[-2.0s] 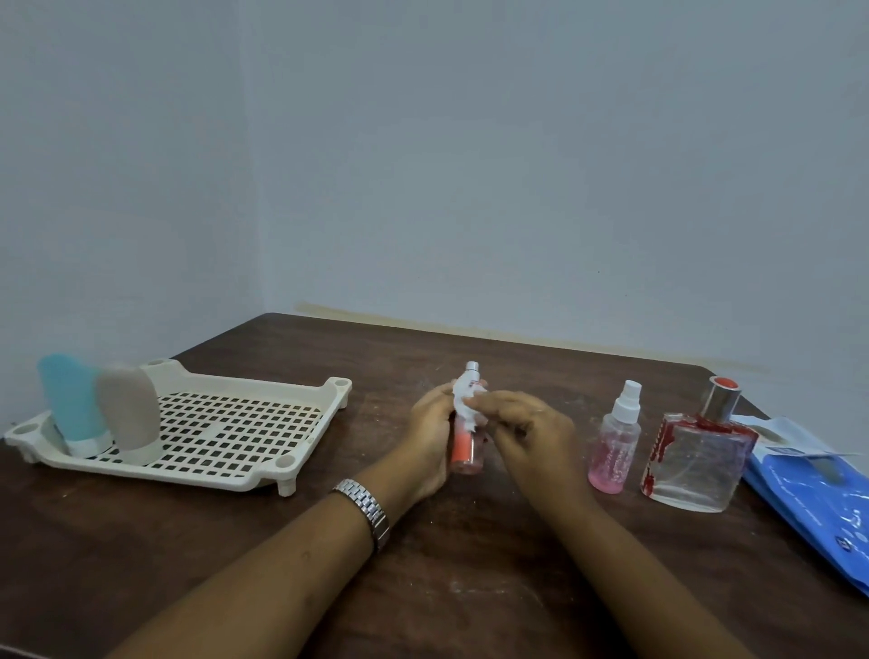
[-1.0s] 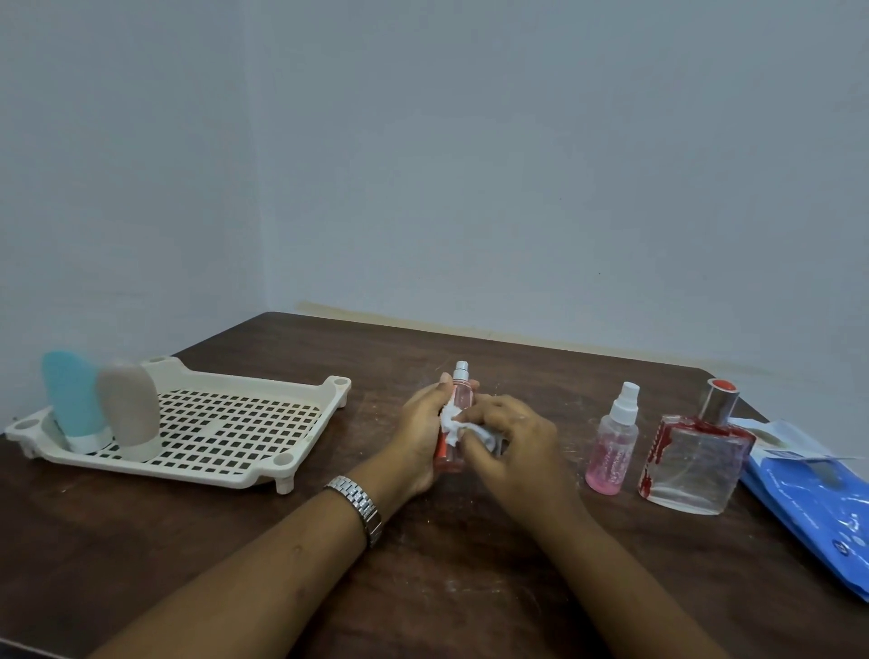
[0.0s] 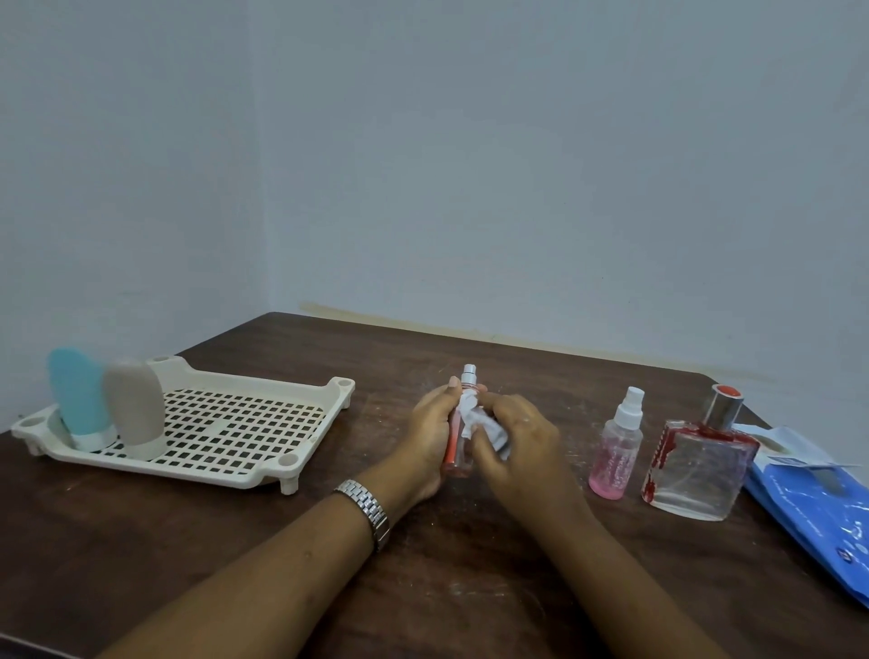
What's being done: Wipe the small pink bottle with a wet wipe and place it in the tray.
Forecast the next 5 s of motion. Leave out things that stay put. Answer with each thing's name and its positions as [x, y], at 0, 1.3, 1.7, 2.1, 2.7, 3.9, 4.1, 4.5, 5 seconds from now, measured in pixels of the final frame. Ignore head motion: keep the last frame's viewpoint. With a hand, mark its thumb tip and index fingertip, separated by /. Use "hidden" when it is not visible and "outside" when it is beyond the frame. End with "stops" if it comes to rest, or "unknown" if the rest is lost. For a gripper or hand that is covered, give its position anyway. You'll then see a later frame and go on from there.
small coral-pink perfume bottle with silver nozzle: [460, 427] [455, 417] [459, 423] [450, 406] [474, 396] [475, 390] [465, 392] [478, 400] [447, 389]
white wet wipe: [479, 423] [479, 412] [478, 421] [469, 462] [515, 431] [487, 392] [480, 396] [509, 408] [490, 408]
left hand: [457, 377]/[485, 391] [453, 365]/[486, 383] [468, 366]/[484, 386] [447, 350]/[460, 365] [482, 384]/[473, 363] [484, 380]/[486, 375] [473, 377]/[474, 374] [471, 375]/[471, 370] [435, 361]/[435, 361]
right hand: [473, 420]/[465, 398] [479, 416]/[465, 399] [469, 416]/[449, 406] [455, 417]/[433, 444] [493, 422]/[499, 414] [488, 438]/[484, 392] [480, 427]/[482, 385] [474, 417]/[476, 417] [487, 416]/[480, 393]

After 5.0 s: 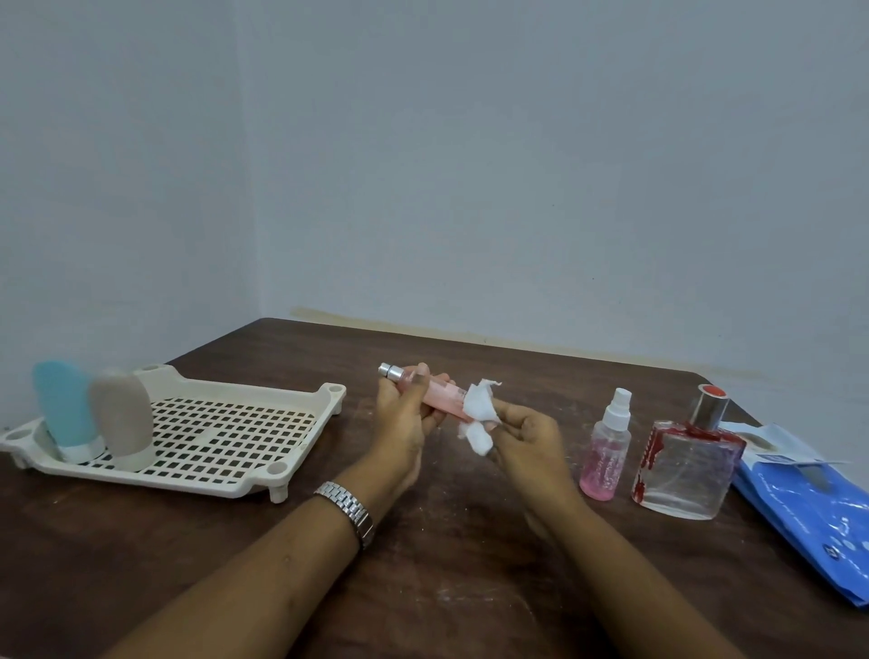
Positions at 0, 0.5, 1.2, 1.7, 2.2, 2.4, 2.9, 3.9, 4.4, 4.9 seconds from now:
small coral-pink perfume bottle with silver nozzle: [437, 394] [439, 393] [444, 396] [434, 400] [417, 408] [420, 413] [421, 416] [455, 463] [448, 456] [450, 464]
white wet wipe: [479, 412] [485, 411] [490, 410] [485, 428] [451, 425] [435, 430] [419, 452] [460, 422] [480, 407] [489, 415]
left hand: [424, 366]/[424, 366] [426, 365]/[428, 371] [434, 368]/[439, 375] [423, 371]/[429, 368] [409, 358]/[434, 380] [412, 355]/[438, 383] [418, 361]/[431, 383] [476, 382]/[507, 421] [494, 412]/[482, 364] [511, 453]/[483, 368]
right hand: [477, 420]/[470, 397] [480, 419]/[485, 413] [488, 413]/[491, 403] [494, 420]/[483, 411] [451, 429]/[451, 403] [443, 430]/[437, 415] [427, 447]/[410, 438] [477, 405]/[471, 393] [477, 407]/[475, 401] [483, 420]/[482, 405]

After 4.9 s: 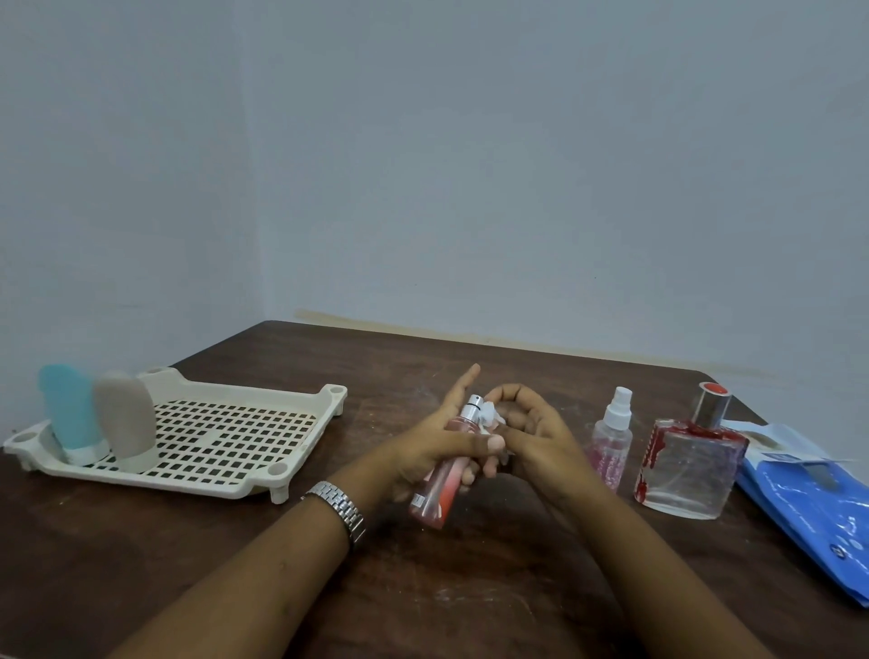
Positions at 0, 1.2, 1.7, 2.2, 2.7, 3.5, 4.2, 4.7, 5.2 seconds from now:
small coral-pink perfume bottle with silver nozzle: [449, 465] [451, 426] [452, 434] [417, 408] [459, 436] [408, 398] [414, 407] [416, 403] [429, 407]
white wet wipe: [489, 416] [488, 415] [482, 415] [448, 449] [479, 408] [430, 456] [452, 448] [457, 449] [476, 433]
left hand: [510, 454]/[483, 368] [469, 375]/[469, 374] [472, 380]/[496, 398] [418, 357]/[429, 372] [476, 386]/[497, 398] [394, 350]/[413, 381] [391, 358]/[409, 379] [394, 353]/[407, 375] [433, 358]/[431, 376]
right hand: [483, 420]/[481, 405] [481, 409]/[480, 399] [470, 412]/[473, 394] [448, 451]/[439, 434] [472, 414]/[472, 396] [423, 453]/[429, 442] [441, 443]/[441, 434] [449, 444]/[449, 438] [470, 427]/[471, 421]

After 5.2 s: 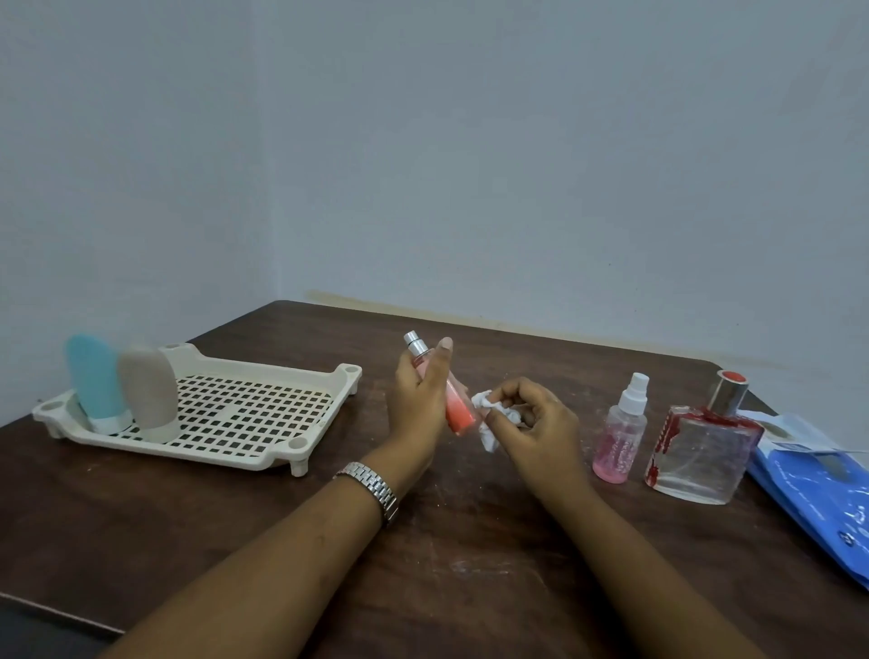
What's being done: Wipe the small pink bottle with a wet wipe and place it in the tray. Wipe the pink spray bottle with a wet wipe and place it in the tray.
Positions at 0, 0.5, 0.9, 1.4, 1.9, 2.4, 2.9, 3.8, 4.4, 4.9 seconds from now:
small coral-pink perfume bottle with silver nozzle: [445, 387] [432, 371] [261, 378] [201, 395] [194, 391] [189, 393] [193, 400] stops
white wet wipe: [492, 414] [496, 419] [486, 433] [482, 438] [483, 439] [484, 439] [531, 404] [491, 407] [536, 395] [526, 388]
pink spray bottle with white nozzle: [621, 432] [621, 432] [621, 432] [621, 432] [621, 432] [621, 432] [621, 432] [617, 418] [478, 408] [497, 413]
left hand: [451, 339]/[447, 357] [466, 341]/[428, 328] [289, 354]/[261, 331] [229, 378]/[185, 348] [223, 376]/[176, 352] [231, 375]/[158, 345] [389, 352]/[359, 325] [641, 386]/[617, 387] [490, 368]/[495, 370] [519, 391]/[516, 350]
right hand: [486, 408]/[487, 403] [493, 411]/[497, 414] [480, 428]/[483, 431] [478, 437]/[476, 440] [478, 436]/[476, 439] [479, 434]/[476, 434] [527, 406]/[526, 395] [507, 437]/[514, 409] [533, 379]/[532, 383] [508, 383]/[517, 381]

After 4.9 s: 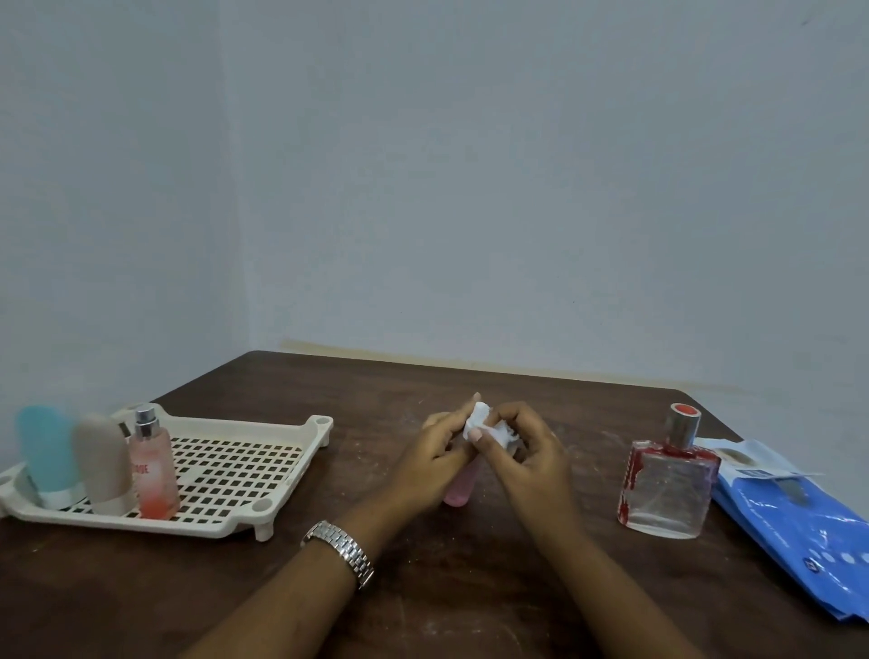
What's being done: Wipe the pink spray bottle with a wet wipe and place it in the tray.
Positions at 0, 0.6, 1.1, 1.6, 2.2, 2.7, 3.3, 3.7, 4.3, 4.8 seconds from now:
white wet wipe: [492, 433] [511, 438] [513, 445] [522, 456] [481, 444] [486, 443] [499, 443] [495, 442] [504, 444] [493, 444]
pink spray bottle with white nozzle: [467, 459] [475, 457] [488, 476] [508, 482] [471, 469] [471, 468] [476, 471] [474, 470] [466, 468] [463, 468]
left hand: [485, 436]/[483, 394] [493, 443]/[486, 394] [496, 449]/[461, 377] [535, 469]/[503, 385] [470, 426]/[479, 421] [471, 423]/[464, 430] [479, 432]/[472, 435] [478, 430]/[472, 434] [469, 427]/[488, 414] [473, 432]/[477, 392]
right hand: [474, 429]/[482, 427] [476, 434]/[490, 432] [483, 430]/[466, 403] [534, 398]/[522, 394] [471, 428]/[464, 428] [474, 435]/[473, 424] [491, 435]/[486, 431] [482, 436]/[483, 433] [489, 439]/[496, 430] [485, 439]/[483, 437]

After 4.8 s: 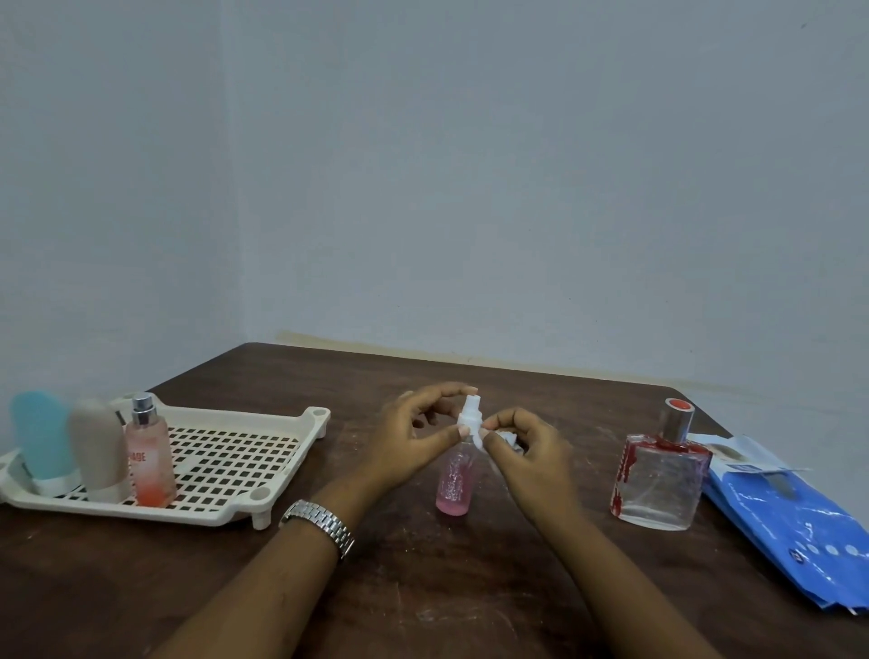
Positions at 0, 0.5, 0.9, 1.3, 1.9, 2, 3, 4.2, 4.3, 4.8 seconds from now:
white wet wipe: [490, 436] [481, 444] [490, 444] [481, 448] [488, 435] [487, 432] [486, 424] [448, 441] [447, 440] [441, 442]
pink spray bottle with white nozzle: [460, 459] [445, 455] [446, 455] [445, 455] [452, 457] [439, 455] stops
left hand: [470, 424]/[475, 385] [455, 423]/[472, 395] [459, 428]/[480, 408] [459, 424]/[475, 408] [468, 427]/[455, 411] [463, 417]/[454, 416] [452, 407]/[451, 411] [431, 392]/[457, 409] [441, 394]/[457, 421] [460, 401]/[448, 425]
right hand: [482, 431]/[480, 429] [467, 439]/[478, 427] [475, 433]/[472, 422] [473, 434]/[467, 428] [498, 426]/[484, 417] [496, 423]/[483, 413] [477, 438]/[480, 406] [463, 444]/[449, 424] [461, 447]/[447, 428] [454, 449]/[438, 440]

